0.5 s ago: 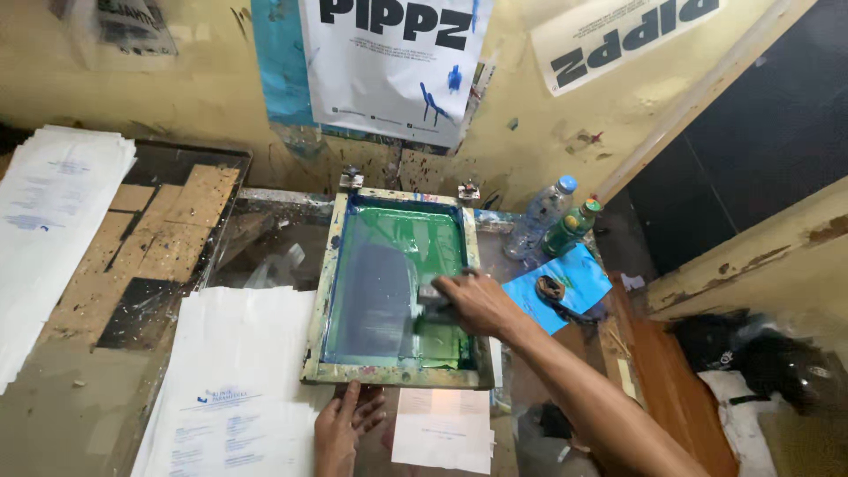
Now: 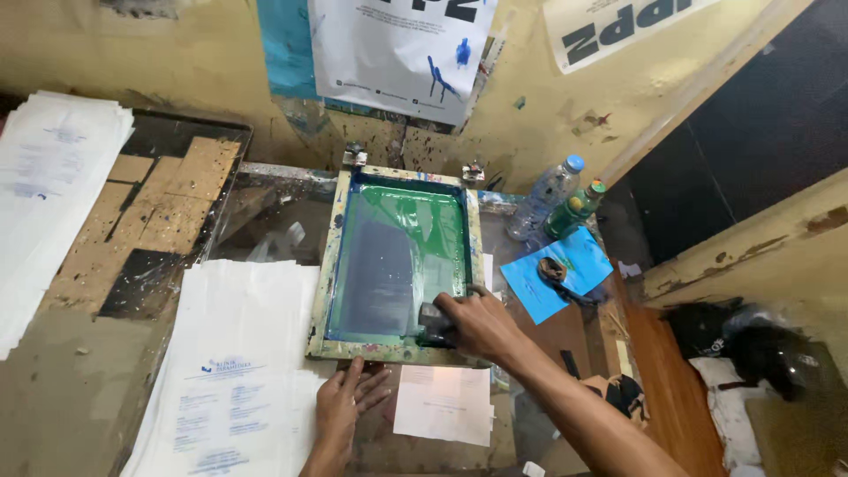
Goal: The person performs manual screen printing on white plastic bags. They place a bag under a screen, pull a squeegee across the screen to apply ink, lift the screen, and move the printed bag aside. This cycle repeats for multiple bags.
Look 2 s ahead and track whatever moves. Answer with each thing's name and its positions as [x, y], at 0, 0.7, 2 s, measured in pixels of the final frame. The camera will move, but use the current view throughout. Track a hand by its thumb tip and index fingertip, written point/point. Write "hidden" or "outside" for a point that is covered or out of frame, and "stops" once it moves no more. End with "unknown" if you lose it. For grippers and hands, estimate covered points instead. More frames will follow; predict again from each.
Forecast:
ink-stained squeegee: [444, 322] [508, 66] [504, 71]
wooden screen printing frame with green mesh: [399, 268] [428, 150] [425, 152]
left hand: [360, 365]/[369, 375] [440, 296]/[433, 254] [304, 401]/[273, 356]
right hand: [455, 332]/[443, 310] [510, 98]/[527, 53] [508, 104]/[523, 58]

